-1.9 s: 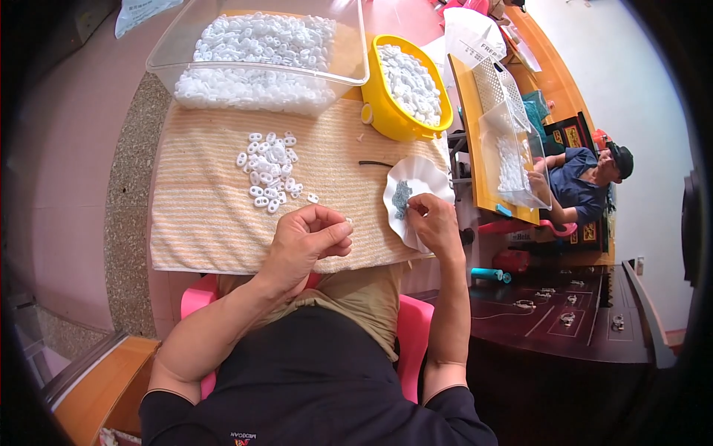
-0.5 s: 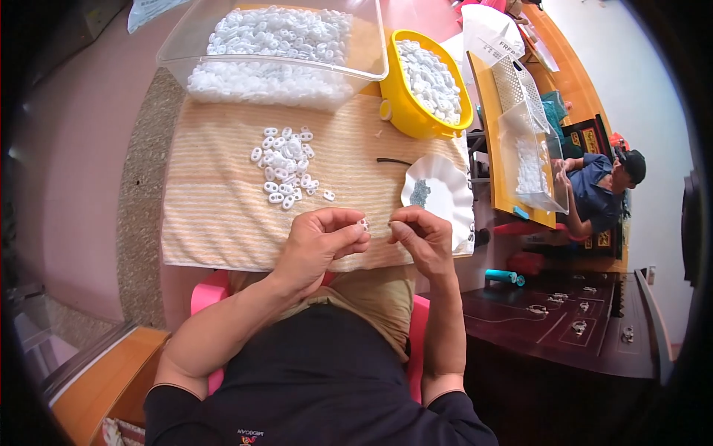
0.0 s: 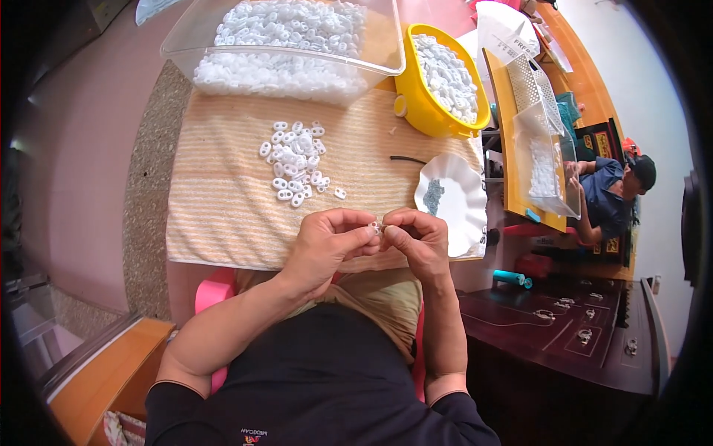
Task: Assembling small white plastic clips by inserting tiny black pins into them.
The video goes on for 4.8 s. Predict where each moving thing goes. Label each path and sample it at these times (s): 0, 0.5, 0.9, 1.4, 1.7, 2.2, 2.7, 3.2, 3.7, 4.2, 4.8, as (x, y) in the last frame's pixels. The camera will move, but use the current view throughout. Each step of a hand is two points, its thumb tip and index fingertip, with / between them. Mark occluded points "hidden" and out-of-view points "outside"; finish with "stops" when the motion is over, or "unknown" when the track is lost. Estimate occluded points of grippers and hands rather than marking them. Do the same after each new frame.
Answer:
small white plastic clip insert: (377, 227) (376, 228) (376, 229) (375, 233) (375, 233) (379, 233) (382, 233) (391, 242) (398, 251) (398, 247) (381, 228)
right hand: (389, 229)/(386, 223) (385, 231)/(383, 225) (384, 230)/(381, 225) (383, 234)/(381, 230) (383, 233)/(380, 231) (386, 234)/(383, 230) (387, 235)/(386, 230) (395, 210)/(391, 210) (325, 187)/(329, 173) (324, 193)/(327, 182) (371, 192)/(369, 181)

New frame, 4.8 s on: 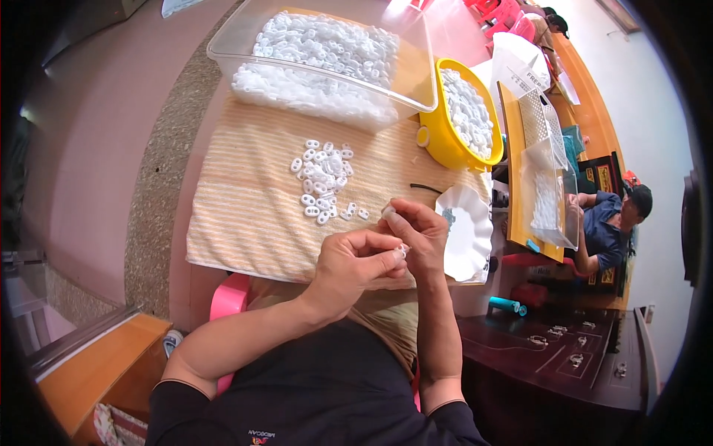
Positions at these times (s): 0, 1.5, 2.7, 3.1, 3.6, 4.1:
small white plastic clip insert: (402, 251) (382, 232) (383, 229) (383, 231) stops
white oval two-hole clip shell: (388, 211) (395, 223) hidden hidden (394, 231) (397, 235)
left hand: (398, 256)/(401, 248) (377, 233)/(380, 226) (378, 231)/(379, 226) unknown
right hand: (392, 216)/(391, 205) (397, 229)/(393, 213) (401, 239)/(396, 228) stops

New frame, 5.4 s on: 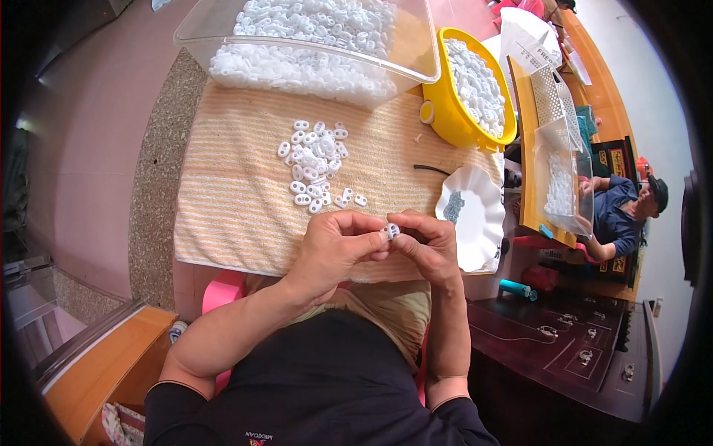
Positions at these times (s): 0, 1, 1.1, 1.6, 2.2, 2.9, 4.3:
small white plastic clip insert: hidden (392, 234) (392, 234) (397, 240) (400, 248) (399, 232) (407, 256)
white oval two-hole clip shell: (392, 231) (398, 231) (398, 231) (402, 240) (402, 248) (401, 232) (408, 256)
right hand: (393, 239)/(387, 218) (398, 238)/(392, 218) (399, 238)/(393, 218) (403, 252)/(396, 225) (392, 257)/(394, 235) (395, 241)/(396, 215) (395, 266)/(398, 236)

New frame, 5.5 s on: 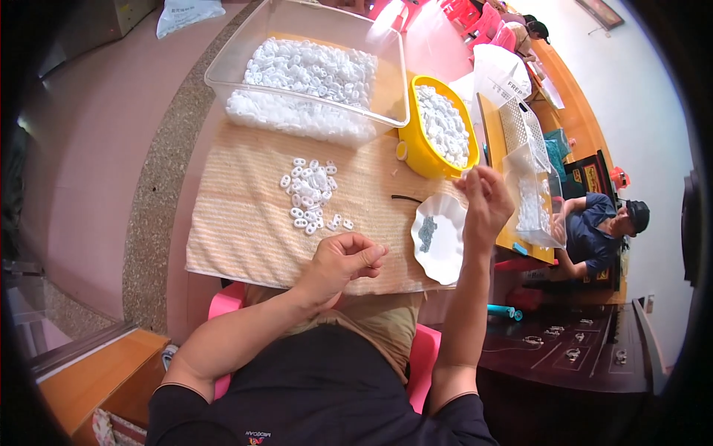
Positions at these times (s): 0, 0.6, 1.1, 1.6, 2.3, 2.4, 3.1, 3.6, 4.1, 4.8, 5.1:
small white plastic clip insert: hidden hidden hidden hidden hidden hidden hidden hidden (356, 235) (370, 241) (369, 238)
left hand: (376, 248)/(378, 250) (382, 255)/(382, 257) (382, 255)/(382, 258) (381, 253)/(381, 258) (407, 300)/(400, 298) (408, 301)/(401, 298) (399, 283)/(396, 283) (362, 228)/(361, 233) (351, 217)/(352, 218) (368, 239)/(371, 234) (365, 240)/(368, 233)
right hand: (470, 171)/(471, 168) (449, 143)/(458, 135) (447, 117)/(452, 115) (444, 103)/(447, 98) (350, 222)/(346, 210) (349, 223)/(345, 211) (341, 221)/(343, 217) (344, 224)/(344, 216) (364, 227)/(360, 226) (381, 239)/(377, 236) (429, 244)/(431, 239)

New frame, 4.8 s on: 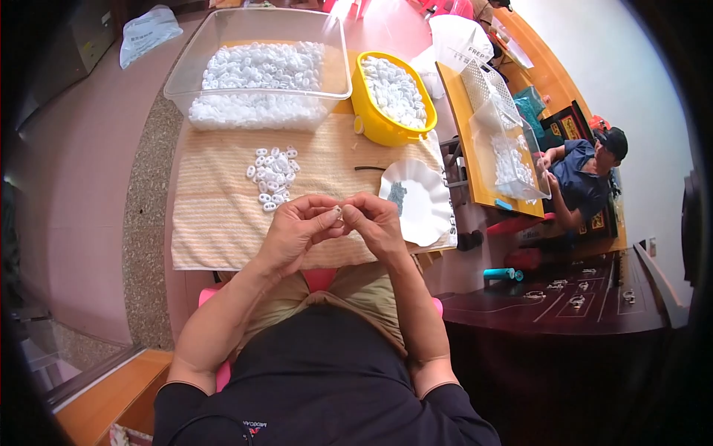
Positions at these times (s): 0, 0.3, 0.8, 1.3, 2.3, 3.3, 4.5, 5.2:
right hand: (348, 209)/(345, 207) (401, 209)/(402, 204) (403, 212)/(404, 206) (410, 214)/(409, 208) (413, 204)/(412, 199) (437, 208)/(437, 200) (423, 221)/(422, 215) (425, 212)/(422, 208)

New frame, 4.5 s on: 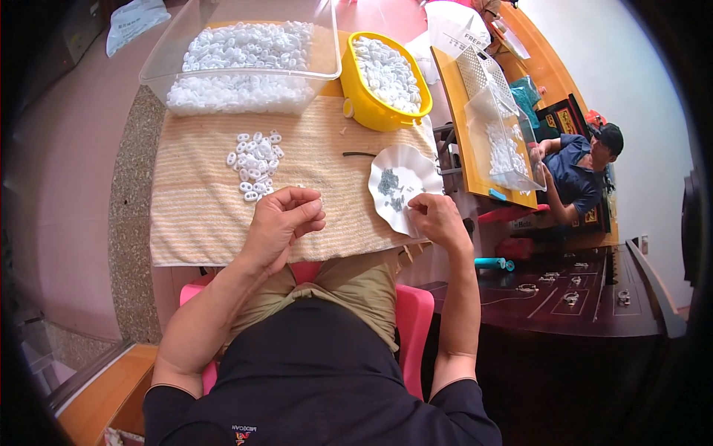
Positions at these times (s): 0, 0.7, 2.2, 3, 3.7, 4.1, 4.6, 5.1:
small white plastic clip insert: hidden (322, 204) (328, 212) (329, 217) (333, 217) (334, 218) (336, 214) (337, 210)
tiny dark pin: hidden (408, 198) (332, 214) (333, 219) (338, 220) (341, 221) hidden hidden
right hand: (415, 210)/(415, 204) (418, 202)/(414, 197) (338, 214)/(333, 211) (336, 220)/(333, 216) (342, 221)/(341, 220) (344, 221)/(344, 219) (351, 198)/(348, 202) (297, 154)/(293, 147)

